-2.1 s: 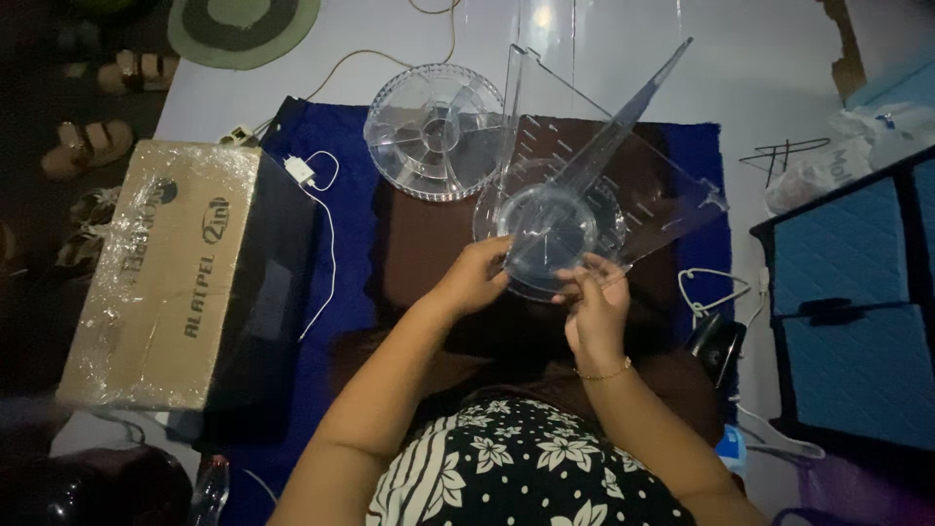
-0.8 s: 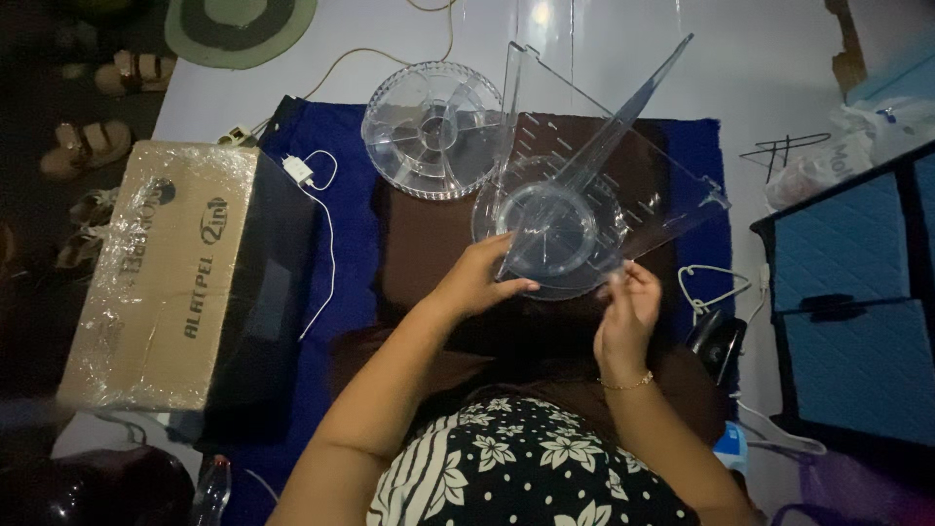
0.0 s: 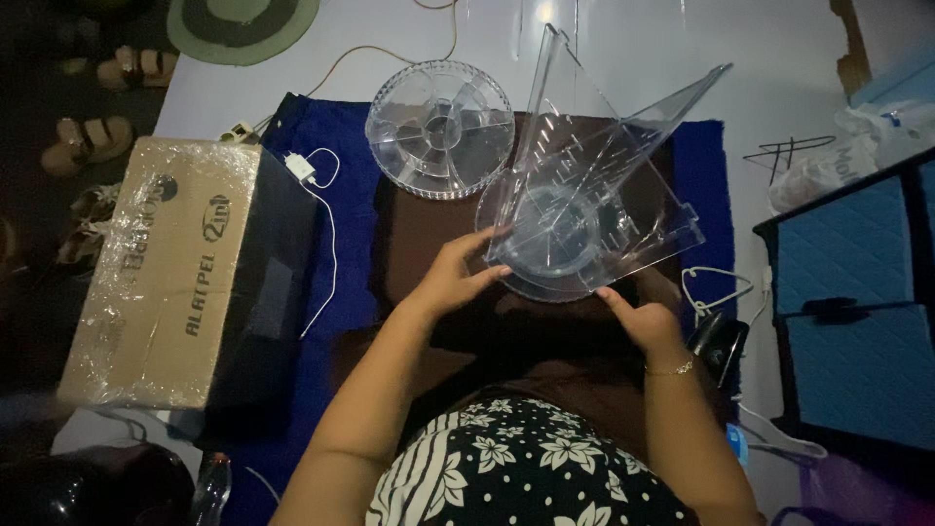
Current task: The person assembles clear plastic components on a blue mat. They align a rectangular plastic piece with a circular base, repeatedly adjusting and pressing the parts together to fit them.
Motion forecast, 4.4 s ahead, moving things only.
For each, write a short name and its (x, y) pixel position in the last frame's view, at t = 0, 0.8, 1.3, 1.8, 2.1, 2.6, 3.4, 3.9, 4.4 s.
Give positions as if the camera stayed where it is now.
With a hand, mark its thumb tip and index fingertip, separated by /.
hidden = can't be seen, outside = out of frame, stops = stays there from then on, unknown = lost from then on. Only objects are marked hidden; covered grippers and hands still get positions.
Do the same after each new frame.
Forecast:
small clear plastic shelf piece: (561, 238) (564, 235) (563, 236) (561, 235) (560, 236) (587, 241) (599, 243) (620, 227) (619, 204)
left hand: (507, 274)/(507, 228) (518, 272)/(513, 230) (509, 272)/(507, 239) (514, 275)/(511, 243) (519, 277)/(513, 246) (533, 267)/(540, 223) (538, 278)/(548, 225) (518, 282)/(526, 248) (471, 270)/(474, 248)
right hand: (600, 292)/(615, 263) (613, 282)/(623, 265) (604, 289)/(619, 263) (608, 289)/(625, 258) (609, 285)/(629, 257) (615, 297)/(606, 278) (601, 280)/(631, 261) (640, 274)/(663, 260) (680, 232)/(675, 225)

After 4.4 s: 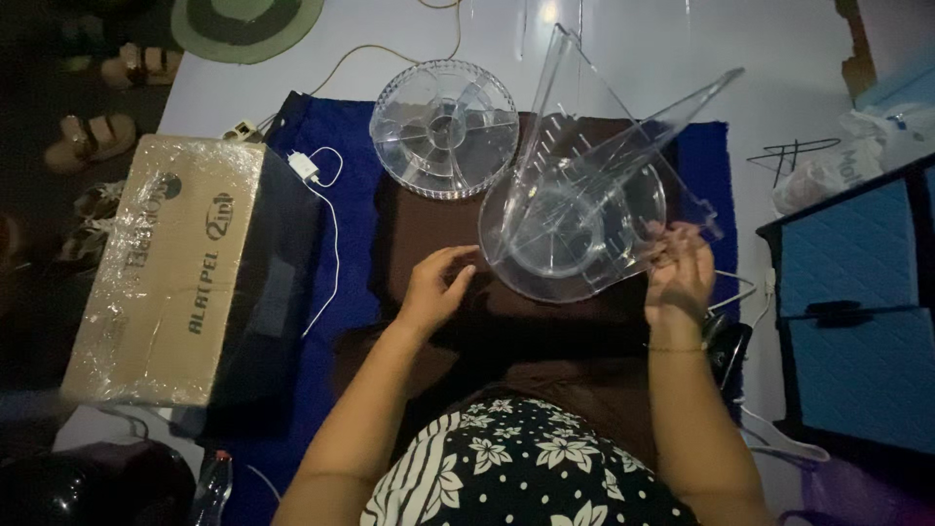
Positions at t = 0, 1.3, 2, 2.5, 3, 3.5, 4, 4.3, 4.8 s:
small clear plastic shelf piece: (621, 205) (617, 181) (617, 181) (617, 181) (617, 181) (619, 179) stops
small clear plastic shelf piece: (415, 140) (417, 138) (422, 135) (401, 157) (518, 339) (665, 297) (631, 266) (610, 257) (609, 252)
left hand: (472, 270)/(475, 249) (457, 159)/(440, 155) (455, 148)/(445, 150) (398, 177)/(391, 169) (521, 352)/(518, 325) (564, 288)/(563, 227) (555, 283)/(558, 232) stops
right hand: (683, 233)/(678, 226) (637, 267)/(639, 266) (634, 267)/(638, 263) (646, 270)/(648, 269) (527, 374)/(520, 345) (676, 300)/(690, 284) (614, 273)/(622, 250) (599, 267)/(608, 247) (600, 264)/(609, 243)

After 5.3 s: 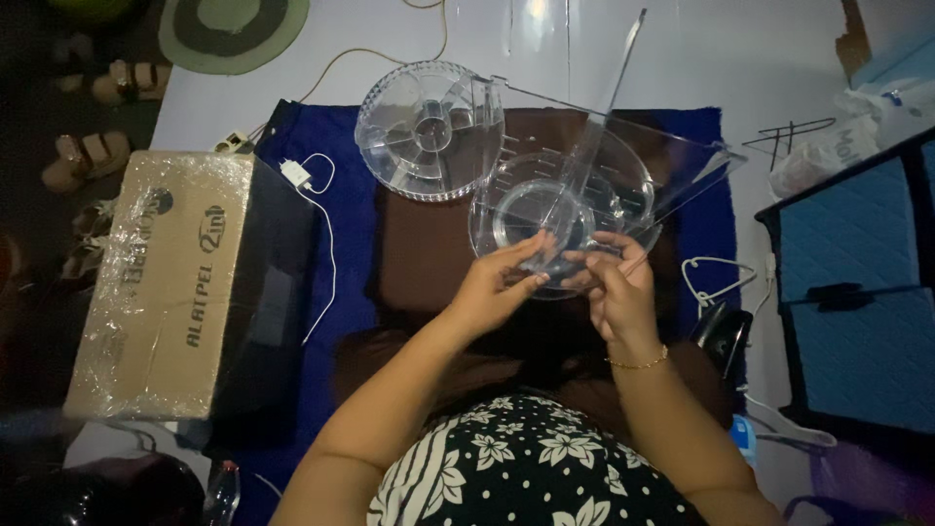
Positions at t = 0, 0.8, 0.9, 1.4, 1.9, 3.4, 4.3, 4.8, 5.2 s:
small clear plastic shelf piece: (596, 247) (594, 246) (596, 246) (596, 246) (597, 245) (616, 227) (581, 236) (592, 234) (609, 222)
left hand: (540, 281)/(545, 236) (551, 293)/(547, 232) (550, 291)/(548, 232) (550, 290)/(544, 232) (547, 288)/(544, 228) (561, 308)/(566, 251) (508, 283)/(520, 230) (518, 284)/(534, 230) (534, 296)/(537, 246)
right hand: (591, 255)/(600, 234) (590, 257)/(596, 234) (589, 255)/(595, 233) (660, 248)/(677, 237) (639, 263)/(658, 219) (669, 250)/(682, 228) (630, 237)/(663, 204) (642, 230)/(669, 201) (657, 217)/(662, 204)

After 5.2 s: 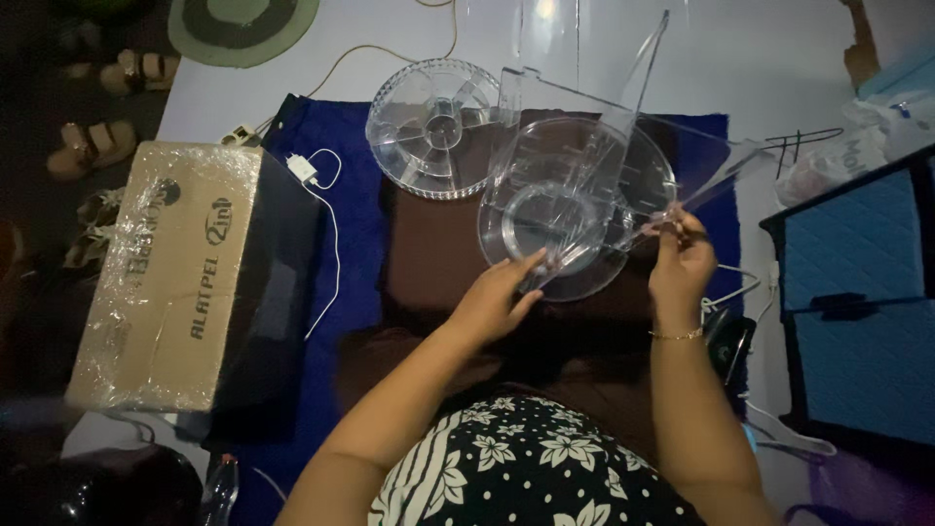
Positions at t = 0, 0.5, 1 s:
small clear plastic shelf piece: (617, 225) (627, 204) hidden
left hand: (539, 297)/(544, 247) (531, 302)/(541, 272) (377, 167)/(367, 144)
right hand: (664, 222)/(669, 209) (660, 229)/(665, 216) (627, 254)/(637, 247)

